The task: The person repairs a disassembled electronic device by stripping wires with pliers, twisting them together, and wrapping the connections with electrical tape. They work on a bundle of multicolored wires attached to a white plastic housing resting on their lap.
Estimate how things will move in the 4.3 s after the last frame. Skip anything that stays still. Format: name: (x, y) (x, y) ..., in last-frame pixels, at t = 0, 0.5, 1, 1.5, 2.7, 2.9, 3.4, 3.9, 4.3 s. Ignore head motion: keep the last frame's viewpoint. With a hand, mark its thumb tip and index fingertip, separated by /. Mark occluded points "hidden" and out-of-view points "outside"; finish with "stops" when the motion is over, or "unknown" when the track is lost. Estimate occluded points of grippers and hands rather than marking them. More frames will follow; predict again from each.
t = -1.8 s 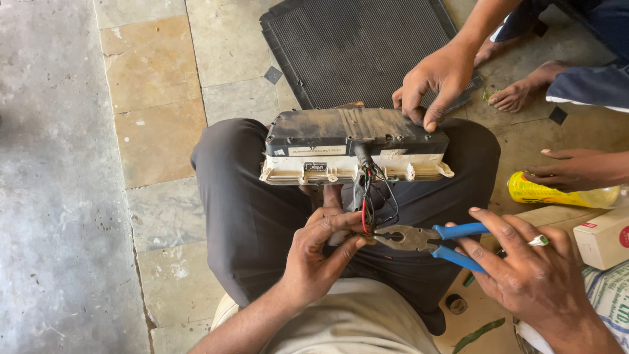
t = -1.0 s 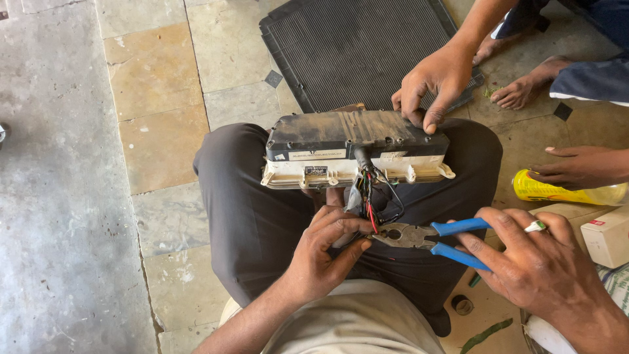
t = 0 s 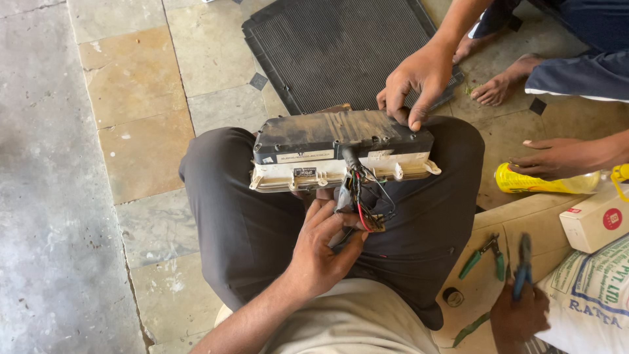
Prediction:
blue-handled pliers: (524, 267) (503, 264) stops
roll of black electrical tape: (453, 296) (453, 296) (453, 296) (502, 223) (354, 145) (353, 127) (353, 113) stops
multicolored wire bundle with connector: (362, 208) (360, 208) (361, 213) (348, 211) (342, 195) stops
left hand: (362, 237)/(361, 227) (360, 237)/(369, 227) (363, 249)/(375, 238) (356, 245)/(357, 240) (351, 152)/(338, 137) (341, 135)/(340, 116) (331, 132)/(341, 103) (336, 127)/(343, 107) (341, 117)/(341, 101)
right hand: (510, 281)/(521, 281) (454, 287)/(478, 271) (447, 298)/(477, 286) (481, 227)/(515, 219) (350, 169)/(352, 144) (350, 153)/(354, 128) (343, 140)/(347, 115) stops

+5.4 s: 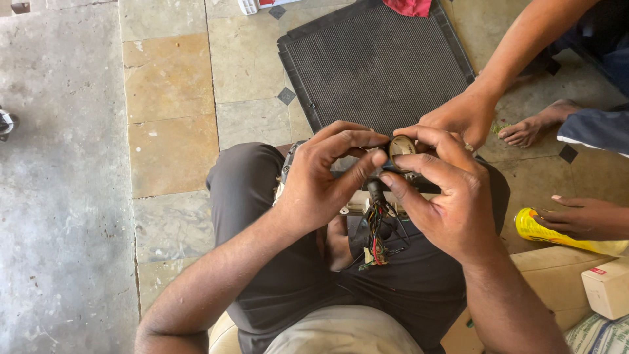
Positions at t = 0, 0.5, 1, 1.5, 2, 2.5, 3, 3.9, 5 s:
roll of black electrical tape: (399, 151) (386, 152) (404, 150) (419, 138) (398, 125) (408, 98) (407, 132) (528, 308) (529, 339)
left hand: (382, 161)/(382, 141) (348, 145)/(345, 136) (323, 127)/(318, 117) (315, 116)/(317, 113) (350, 104)/(369, 105) (387, 88)/(371, 104) outside (298, 205)/(297, 208) (347, 271)/(347, 244)
right hand: (385, 178)/(396, 159) (376, 169)/(390, 165) (398, 161)/(412, 169) (395, 139)/(390, 136) (381, 130)/(372, 66) (388, 96)/(389, 63) (375, 111)/(382, 116) (520, 290)/(532, 291) (405, 284)/(412, 280)

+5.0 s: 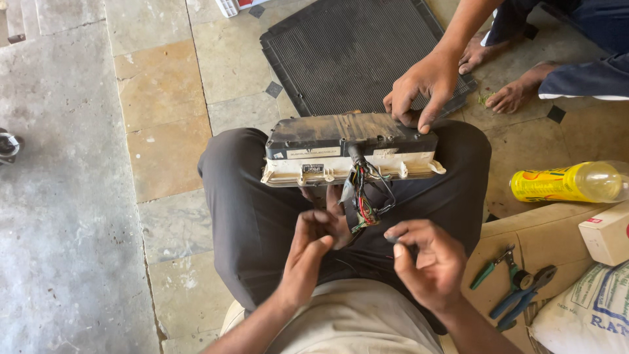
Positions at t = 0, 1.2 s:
left hand: (337, 240)/(336, 218) (337, 223)/(338, 212)
right hand: (394, 247)/(399, 242) (392, 257)/(386, 247)

